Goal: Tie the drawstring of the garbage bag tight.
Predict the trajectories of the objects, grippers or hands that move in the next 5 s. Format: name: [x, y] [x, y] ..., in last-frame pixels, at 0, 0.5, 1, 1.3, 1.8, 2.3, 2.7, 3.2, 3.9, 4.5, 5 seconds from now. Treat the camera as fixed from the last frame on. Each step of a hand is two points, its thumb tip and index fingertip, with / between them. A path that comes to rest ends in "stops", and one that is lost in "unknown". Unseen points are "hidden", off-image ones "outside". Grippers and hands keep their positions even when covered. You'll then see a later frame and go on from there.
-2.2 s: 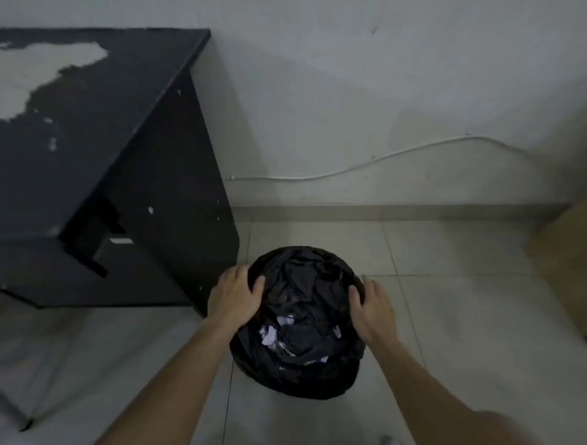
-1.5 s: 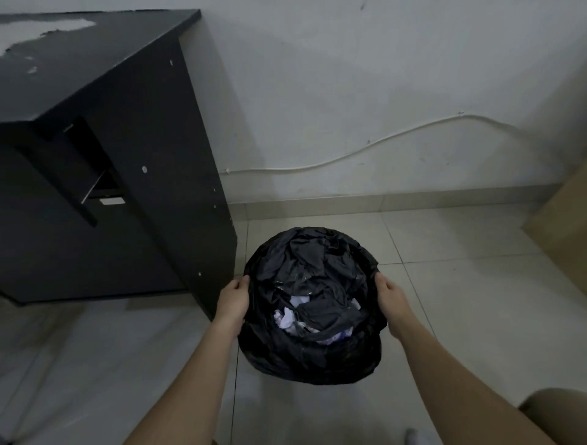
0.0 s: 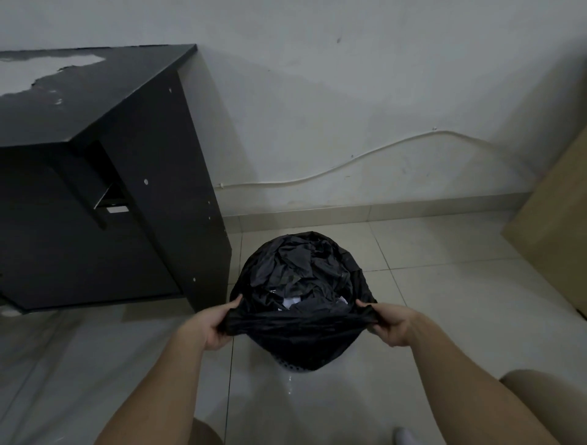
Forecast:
black garbage bag with red drawstring: [301, 301] [304, 301] [301, 291] [303, 274] [307, 260] [313, 262] [308, 261] [317, 250] [305, 257] [313, 253] [318, 261]
left hand: [249, 299]/[251, 315] [239, 287]/[246, 295] [236, 243]/[231, 246] [232, 213]/[225, 202] [210, 191]/[216, 195] [219, 195]/[231, 178] [232, 228]/[210, 207] [205, 179]/[209, 174] [229, 138]/[236, 129] [217, 108]/[217, 95] [204, 57]/[208, 44]
right hand: [353, 303]/[355, 317] [364, 277]/[354, 285] [363, 231]/[358, 233] [369, 210]/[365, 210] [390, 197]/[398, 201] [407, 188]/[404, 198] [408, 174]/[408, 173] [457, 173]/[451, 179] [389, 165]/[391, 154] [430, 147]/[432, 152] [438, 123]/[445, 135]

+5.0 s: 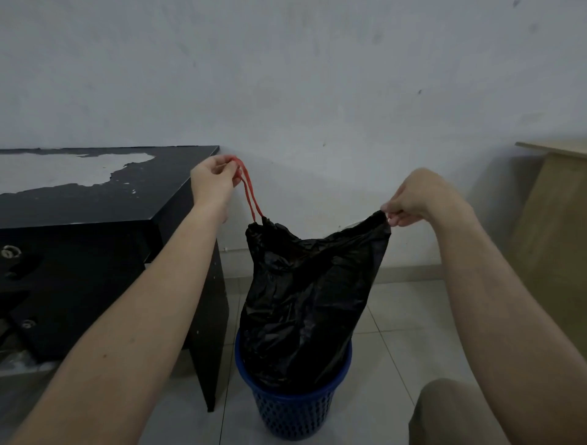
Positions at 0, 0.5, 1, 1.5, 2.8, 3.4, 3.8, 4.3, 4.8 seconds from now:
black garbage bag with red drawstring: [305, 307] [302, 310] [300, 306] [293, 305] [289, 317] stops
left hand: [232, 166]/[235, 160] [241, 171]/[247, 172] [244, 187]/[254, 184] [238, 151]/[245, 154] [251, 163]/[259, 162] [277, 185]/[294, 181] [280, 171]/[289, 178] [286, 172]/[294, 177] [279, 174]/[284, 186]
right hand: [383, 209]/[391, 217] [344, 170]/[342, 176] [344, 158]/[341, 152] [348, 118]/[347, 111] [316, 108]/[304, 107] [258, 121]/[253, 116] [261, 112]/[270, 144] [281, 167]/[292, 187] [295, 163]/[297, 182]

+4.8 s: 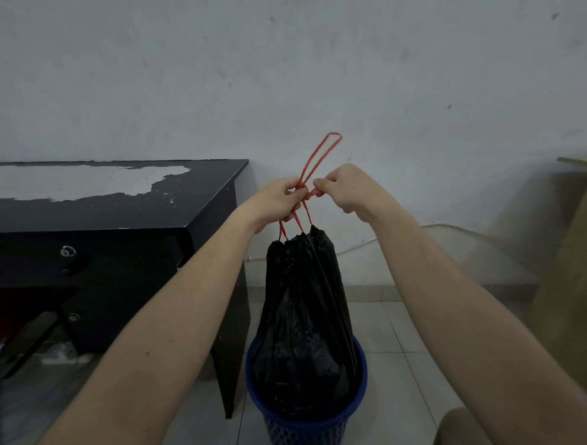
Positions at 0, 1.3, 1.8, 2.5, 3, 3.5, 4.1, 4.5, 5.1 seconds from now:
left hand: [304, 188]/[308, 199] [289, 198]/[293, 195] [287, 199]/[292, 200] [259, 229]/[264, 230] [258, 229]/[266, 229] [285, 219]/[289, 222] [279, 221]/[291, 228] [290, 228]/[293, 228] [294, 221]/[296, 219]
right hand: [319, 178]/[321, 196] [290, 213]/[297, 210] [311, 206]/[308, 215] [351, 228]/[350, 234] [359, 230]/[361, 235] [342, 217]/[342, 223] [294, 227]/[292, 218] [294, 228]/[291, 223] [295, 222]/[302, 229]

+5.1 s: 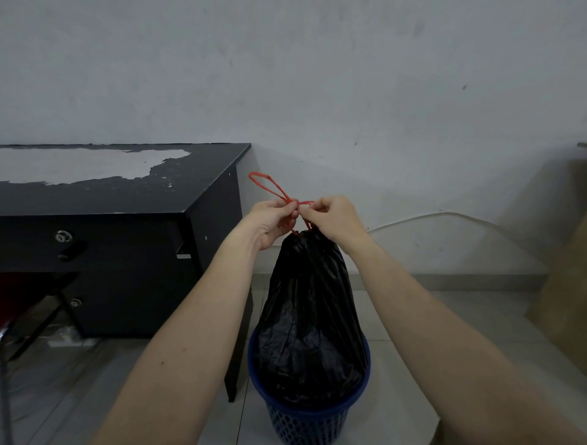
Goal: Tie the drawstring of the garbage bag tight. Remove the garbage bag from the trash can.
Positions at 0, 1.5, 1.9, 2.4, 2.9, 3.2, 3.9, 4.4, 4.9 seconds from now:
black garbage bag with red drawstring: [308, 321] [308, 319] [308, 315] [309, 315] [309, 317] [310, 315] [307, 320] [305, 328] [305, 337]
left hand: [298, 207]/[300, 205] [294, 213]/[297, 211] [294, 209]/[298, 207] [292, 209]/[296, 207] [276, 228]/[277, 229] [297, 235]/[296, 236] [328, 233]/[318, 235] [323, 246]/[319, 238] [304, 255]/[297, 258]
right hand: [300, 208]/[307, 216] [310, 214]/[307, 210] [300, 212]/[309, 213] [322, 202]/[321, 215] [355, 223]/[351, 233] [350, 233]/[343, 241] [275, 263]/[332, 243] [283, 273]/[291, 256] [291, 277]/[290, 289]

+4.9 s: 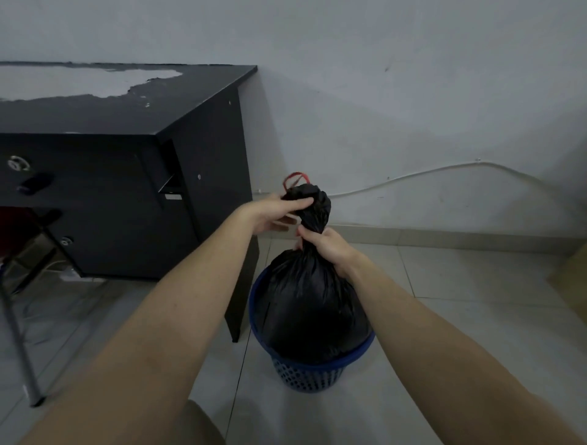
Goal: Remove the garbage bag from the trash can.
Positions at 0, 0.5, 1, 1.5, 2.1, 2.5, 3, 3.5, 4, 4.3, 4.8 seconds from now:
black garbage bag with red drawstring: [310, 292] [308, 294] [310, 293] [325, 269] [326, 247] [333, 252] [321, 265] [328, 284] [322, 290] [320, 287] [312, 286]
blue plastic mesh trash can: [310, 363] [308, 364] [314, 368] [330, 357] [327, 349] [307, 361] [318, 369] stops
left hand: [313, 202]/[305, 206] [255, 274]/[255, 290] [264, 281]/[267, 296] [267, 279]/[272, 299] [256, 274]/[258, 298] [263, 283]/[266, 292] [345, 177]/[329, 162] [341, 212]/[338, 172] [330, 206]/[336, 205] [339, 209]/[320, 174] [281, 261]/[265, 241]
right hand: [297, 227]/[296, 240] [298, 225]/[301, 242] [297, 222]/[297, 233] [330, 173]/[327, 184] [386, 120]/[381, 134] [404, 85]/[395, 103] [314, 112]/[318, 128] [336, 177]/[331, 186] [356, 272]/[367, 234] [351, 274]/[350, 253] [352, 275]/[353, 264]

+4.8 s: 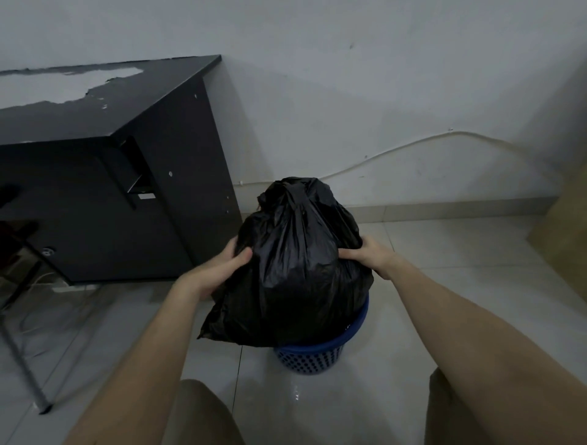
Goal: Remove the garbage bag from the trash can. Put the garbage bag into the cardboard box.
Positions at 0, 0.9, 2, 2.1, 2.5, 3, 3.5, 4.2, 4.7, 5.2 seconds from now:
black garbage bag with red drawstring: [293, 268] [301, 266] [293, 246] [291, 244] [297, 204] outside hidden hidden hidden hidden
left hand: [256, 246]/[245, 231] [290, 249]/[259, 228] [234, 190]/[258, 213] [236, 189]/[258, 217] [273, 158]/[260, 184] outside unknown
right hand: [330, 253]/[333, 244] [332, 255]/[336, 246] [323, 215]/[325, 218] [319, 209]/[322, 216] [312, 162]/[317, 177] outside unknown

